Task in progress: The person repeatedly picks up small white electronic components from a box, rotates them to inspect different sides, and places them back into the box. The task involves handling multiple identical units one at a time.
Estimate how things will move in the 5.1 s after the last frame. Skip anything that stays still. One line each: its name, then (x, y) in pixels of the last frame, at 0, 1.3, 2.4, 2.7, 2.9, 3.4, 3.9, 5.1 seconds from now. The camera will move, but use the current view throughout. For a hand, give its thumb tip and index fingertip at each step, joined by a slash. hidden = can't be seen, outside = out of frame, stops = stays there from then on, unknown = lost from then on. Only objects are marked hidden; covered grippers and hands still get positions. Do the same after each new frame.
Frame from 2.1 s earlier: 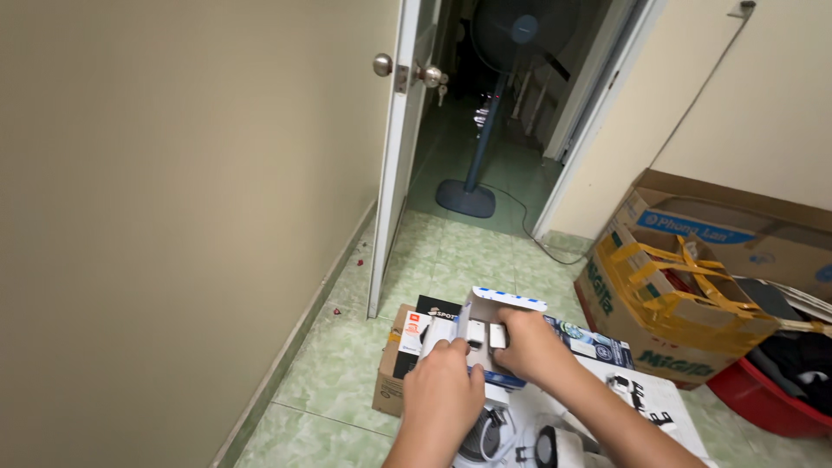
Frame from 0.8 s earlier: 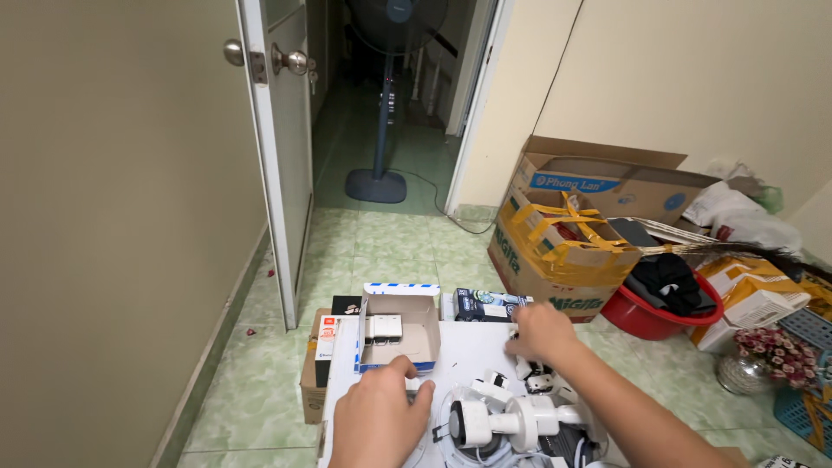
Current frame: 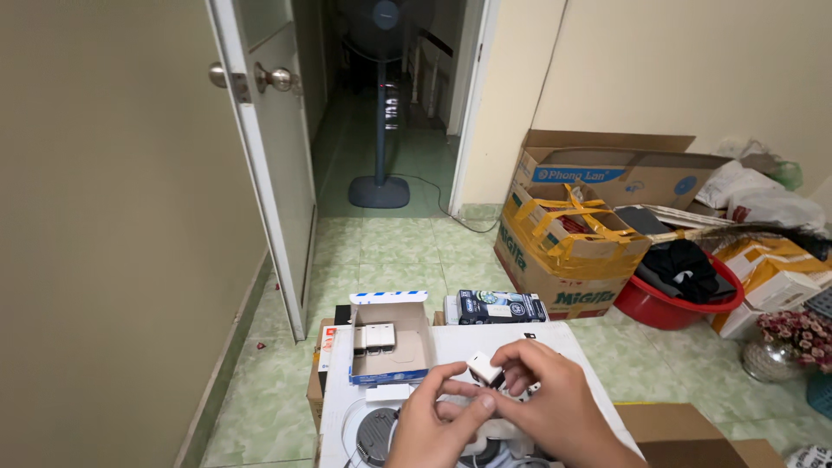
small white and black switch module: (485, 369) (528, 390) (542, 400) (533, 394) (536, 395) (542, 389) (538, 396) (538, 399)
left hand: (489, 401)/(468, 371) (537, 418)/(520, 358) (540, 423)/(526, 380) (533, 418)/(517, 374) (537, 420)/(521, 376) (542, 421)/(522, 372) (539, 420)/(519, 374) (532, 410)/(519, 373)
right hand: (487, 391)/(494, 370) (544, 420)/(530, 371) (549, 418)/(545, 384) (557, 421)/(534, 366) (548, 415)/(523, 373) (549, 423)/(535, 366) (547, 427)/(541, 369) (542, 427)/(540, 378)

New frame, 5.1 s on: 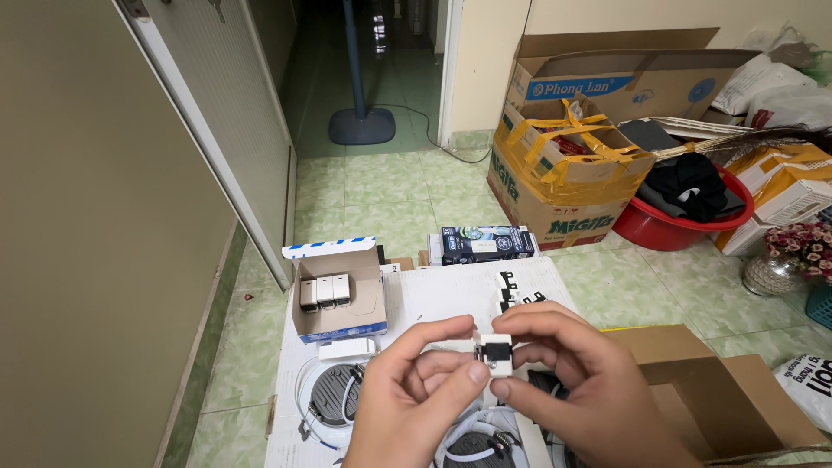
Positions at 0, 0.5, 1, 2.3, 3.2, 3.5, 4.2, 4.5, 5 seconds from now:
right hand: (498, 386)/(498, 331) (497, 393)/(495, 323) (502, 379)/(490, 325) (491, 385)/(489, 322) (494, 382)/(493, 330) (486, 393)/(496, 333) (491, 384)/(483, 322) stops

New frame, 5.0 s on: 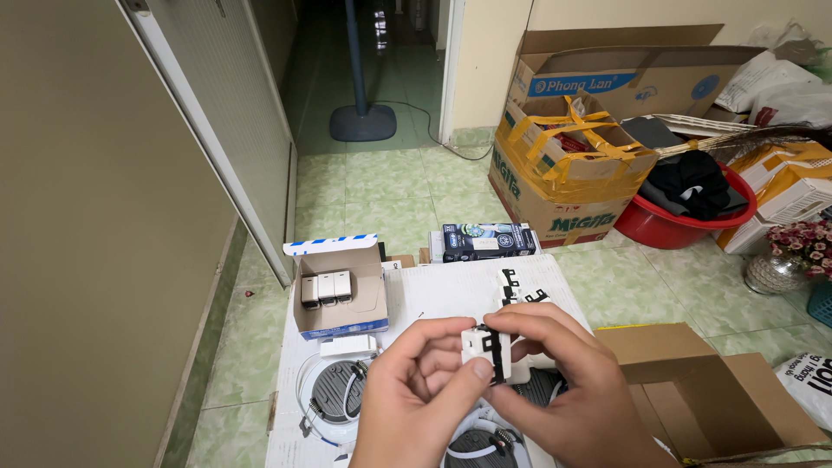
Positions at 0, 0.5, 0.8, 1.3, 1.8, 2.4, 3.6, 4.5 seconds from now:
small white and black switch module: (486, 354) (484, 355) (485, 358) (491, 360) (486, 367) (481, 372) (485, 360) (373, 290)
left hand: (485, 365)/(476, 326) (471, 359)/(473, 324) (473, 359)/(476, 324) (468, 353)/(474, 323) (475, 359)/(484, 333) (474, 365)/(480, 343) (478, 383)/(478, 332) (361, 358)/(363, 337)
right hand: (491, 376)/(487, 324) (483, 386)/(487, 324) (480, 391)/(485, 328) (479, 389)/(492, 328) (484, 395)/(482, 338) (483, 396)/(477, 342) (483, 388)/(478, 335) (378, 314)/(375, 279)

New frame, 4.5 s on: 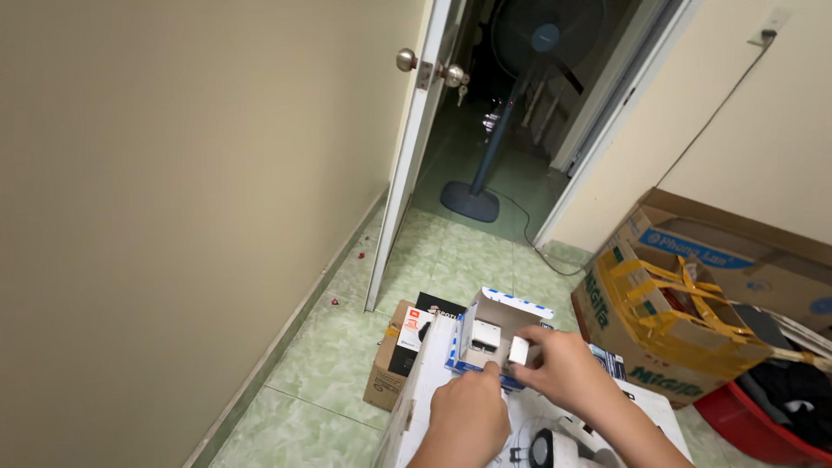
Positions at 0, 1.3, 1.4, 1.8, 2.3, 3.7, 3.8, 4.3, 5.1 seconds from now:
small white and black switch module: hidden (619, 421) (619, 421) (619, 421) (619, 422) (651, 437) (659, 447) (664, 445) (667, 449)
left hand: (492, 404)/(492, 386) (486, 403)/(479, 381) (490, 399)/(481, 382) (505, 406)/(495, 392) (500, 407)/(489, 399) (654, 461)/(653, 409) outside/(662, 416) outside/(662, 418) outside/(654, 421)
right hand: (516, 373)/(517, 341) (570, 316)/(569, 322) (597, 323)/(593, 327) (666, 406)/(638, 396) (614, 435)/(608, 413) outside/(629, 419) outside/(634, 423) outside/(636, 424) outside/(644, 428)

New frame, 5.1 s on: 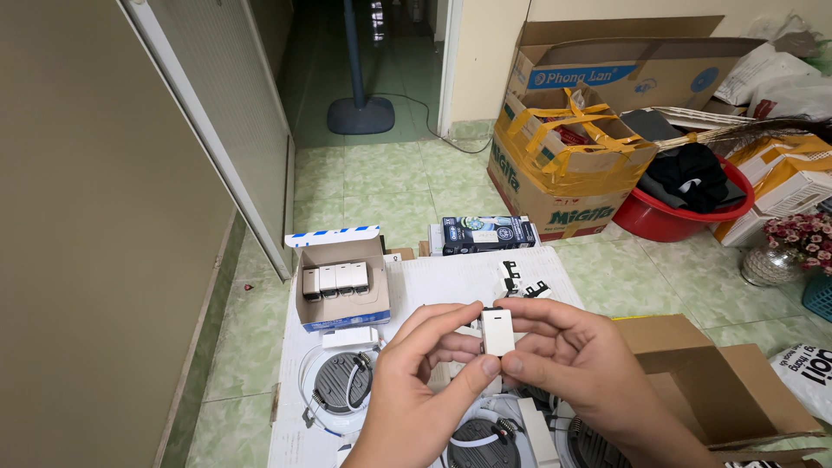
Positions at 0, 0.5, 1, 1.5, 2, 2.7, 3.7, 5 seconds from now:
left hand: (493, 362)/(481, 307) (487, 354)/(478, 311) (490, 360)/(480, 324) stops
right hand: (507, 365)/(499, 305) (501, 373)/(502, 305) (498, 372)/(496, 309) (511, 356)/(491, 320) (502, 366)/(495, 307) (508, 363)/(498, 304) (500, 367)/(502, 321) (509, 369)/(500, 313)

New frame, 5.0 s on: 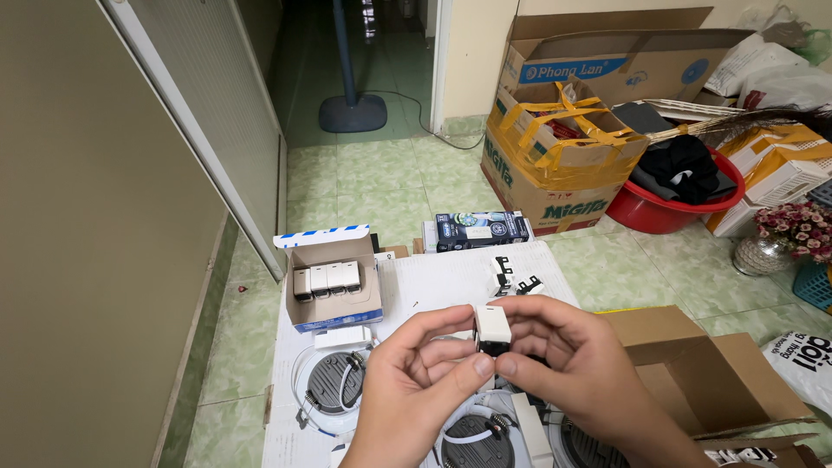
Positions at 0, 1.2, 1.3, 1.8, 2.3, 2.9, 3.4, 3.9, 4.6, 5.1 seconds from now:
small white and black switch module: (491, 329) (492, 342) stops
left hand: (489, 366)/(471, 316) (489, 364)/(473, 318) (486, 363)/(473, 323) (490, 364)/(471, 323) (482, 359)/(466, 323) (471, 346)/(468, 321) (480, 358)/(467, 319) (478, 357)/(472, 320) stops
right hand: (501, 366)/(492, 310) (486, 372)/(486, 314) (487, 375)/(489, 313) (488, 369)/(484, 319) (488, 378)/(489, 318) (484, 372)/(487, 314) (480, 372)/(482, 309) (485, 370)/(480, 314) (482, 375)/(488, 305) (476, 378)/(490, 317)

